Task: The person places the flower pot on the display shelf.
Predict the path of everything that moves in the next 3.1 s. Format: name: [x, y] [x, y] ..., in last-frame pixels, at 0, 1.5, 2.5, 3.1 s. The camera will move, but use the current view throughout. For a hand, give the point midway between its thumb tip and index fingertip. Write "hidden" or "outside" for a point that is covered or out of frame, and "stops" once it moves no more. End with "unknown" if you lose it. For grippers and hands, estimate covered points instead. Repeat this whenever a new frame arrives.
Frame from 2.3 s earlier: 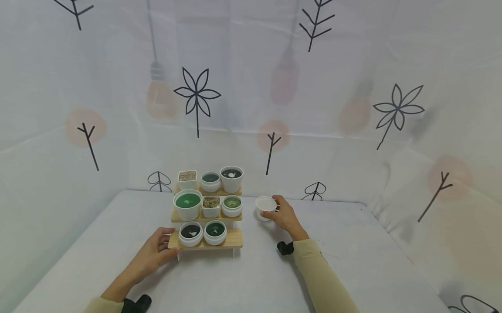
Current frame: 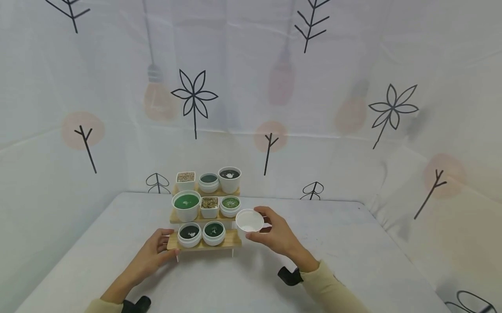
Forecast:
empty white flower pot: [249, 224] [236, 231] stops
right hand: [256, 223] [241, 229] [246, 228] [251, 224]

